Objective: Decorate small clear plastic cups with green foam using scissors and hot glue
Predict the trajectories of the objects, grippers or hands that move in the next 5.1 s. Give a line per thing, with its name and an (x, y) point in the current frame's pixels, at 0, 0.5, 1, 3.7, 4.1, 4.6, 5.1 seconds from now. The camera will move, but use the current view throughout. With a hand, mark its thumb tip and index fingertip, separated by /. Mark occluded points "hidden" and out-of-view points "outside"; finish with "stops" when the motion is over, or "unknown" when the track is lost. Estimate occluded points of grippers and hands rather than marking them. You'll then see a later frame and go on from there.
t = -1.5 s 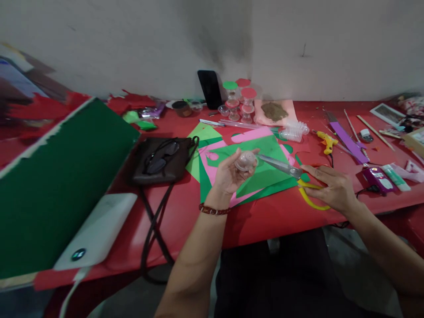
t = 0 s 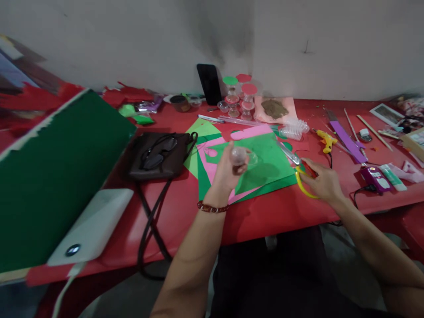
small clear plastic cup: (252, 160) (252, 160) (252, 160) (264, 166) (264, 163) (247, 181) (250, 171)
small clear plastic cup: (238, 157) (229, 149) (232, 152) (218, 126) stops
green foam sheet: (256, 162) (256, 162) (256, 162) (248, 161) (251, 160) (249, 162) (246, 160)
left hand: (234, 135)/(246, 153) (227, 142)/(220, 140) (233, 143)/(233, 143) (215, 150)/(217, 146) (233, 167)/(240, 164) (221, 164)/(223, 161) (228, 173)/(232, 170)
right hand: (300, 171)/(300, 159) (297, 161)/(294, 154) (254, 160)/(247, 153) (262, 171)/(257, 164) (261, 168)/(256, 159) (248, 187)/(239, 177) (250, 178)/(241, 168)

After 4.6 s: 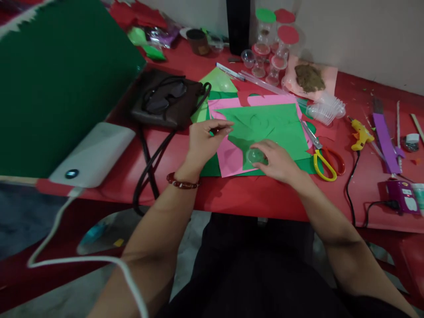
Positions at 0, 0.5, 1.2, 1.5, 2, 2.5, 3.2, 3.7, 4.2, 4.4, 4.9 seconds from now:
small clear plastic cup: (256, 156) (263, 147) (269, 137) (269, 140) (281, 128) (268, 132) (257, 134) (255, 127) (261, 124) (263, 130) (263, 137)
yellow hot glue gun: (362, 133) (362, 133) (362, 133) (362, 133) (362, 133) (362, 133) (365, 129) (373, 120) (385, 108) (368, 106) (312, 148)
left hand: (231, 130)/(234, 126) (236, 141)/(242, 140) (234, 142)/(242, 145) (234, 141)/(241, 145) (244, 145)/(249, 141) (276, 143)/(272, 119) (267, 136)/(262, 127) (262, 140)/(257, 121) (267, 136)/(263, 118) (269, 141)/(268, 123) (264, 150)/(266, 132)
right hand: (254, 163)/(247, 150) (259, 154)/(252, 140) (264, 146)/(258, 132) (266, 147)/(260, 134) (274, 133)/(277, 119) (272, 128)/(274, 121) (354, 135)/(345, 135) unknown

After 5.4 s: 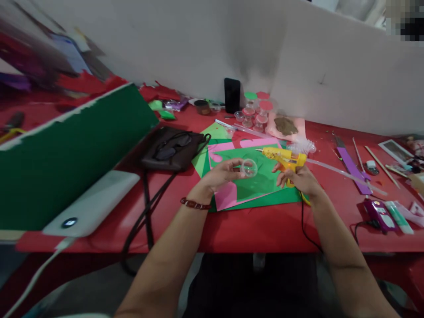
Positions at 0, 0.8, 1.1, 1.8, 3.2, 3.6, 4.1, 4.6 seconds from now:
yellow hot glue gun: (285, 158) (283, 166) (279, 168) (276, 171) stops
left hand: (248, 177)/(249, 166) (245, 160)/(249, 162) (244, 159)/(250, 166) (247, 157)/(243, 174) (245, 157)/(242, 173) (245, 154)/(242, 173) stops
right hand: (283, 169)/(278, 171) (275, 174)/(275, 183) (273, 175)/(273, 185) (270, 177)/(272, 188) (269, 178)/(274, 189) stops

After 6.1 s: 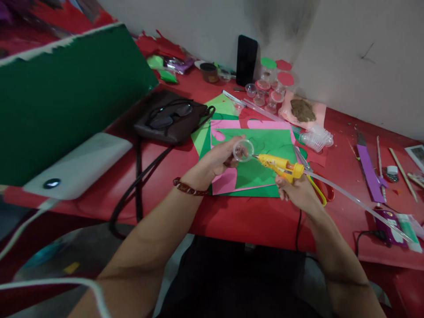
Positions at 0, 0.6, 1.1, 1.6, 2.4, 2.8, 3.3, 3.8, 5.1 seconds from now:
small clear plastic cup: (243, 150) (243, 149) (244, 149) (244, 149) (245, 148) (247, 148) (248, 149) (250, 150) (252, 161)
left hand: (249, 132)/(244, 154) (247, 130)/(243, 151) (246, 130)/(242, 150) (246, 128)/(243, 150) (243, 131)/(246, 149) (242, 133)/(247, 148) (244, 133)/(247, 149) (248, 133)/(246, 152) (255, 145)/(248, 161)

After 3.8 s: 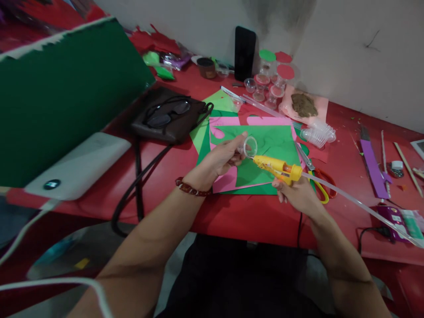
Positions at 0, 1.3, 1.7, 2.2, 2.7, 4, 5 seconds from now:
small clear plastic cup: (250, 148) (253, 158) (253, 157) (254, 153) stops
yellow hot glue gun: (279, 168) (284, 166) (286, 162) (292, 158) (291, 159) (287, 163) (288, 162)
left hand: (248, 130)/(246, 149) (255, 142)/(248, 158) (253, 142)/(250, 159) (256, 136)/(256, 152) (257, 139)/(257, 152) (256, 141)/(253, 154) (258, 140)/(254, 153)
right hand: (268, 178)/(276, 193) (271, 175)/(279, 187) (274, 170)/(279, 182) (286, 166)/(280, 181) (282, 166)/(281, 181) (274, 172)/(278, 185) (278, 170)/(278, 183)

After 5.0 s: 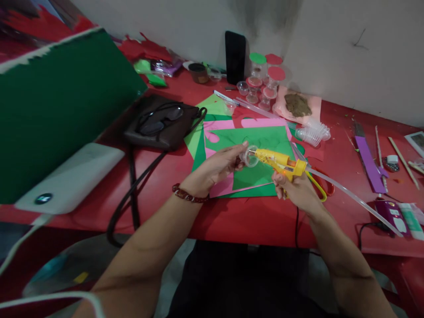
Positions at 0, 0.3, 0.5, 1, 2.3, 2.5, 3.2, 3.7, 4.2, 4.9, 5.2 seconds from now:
small clear plastic cup: (252, 155) (251, 155) (250, 154) (248, 151) (246, 140) stops
left hand: (252, 142)/(249, 155) (250, 141)/(249, 154) (249, 140)/(250, 153) (247, 136)/(248, 151) (240, 132)/(243, 135) (241, 134)/(243, 134) (241, 136)/(241, 132) (240, 136)/(236, 132) (240, 136)/(237, 133) (242, 137)/(243, 133) (240, 136)/(244, 132)
right hand: (273, 171)/(274, 184) (266, 176)/(273, 187) (266, 176)/(275, 189) (266, 177)/(273, 190) (269, 174)/(275, 186) (270, 174)/(276, 185) (270, 174)/(277, 187) (269, 173)/(276, 187) (272, 170)/(277, 183) (277, 166)/(280, 179) (274, 168)/(279, 181)

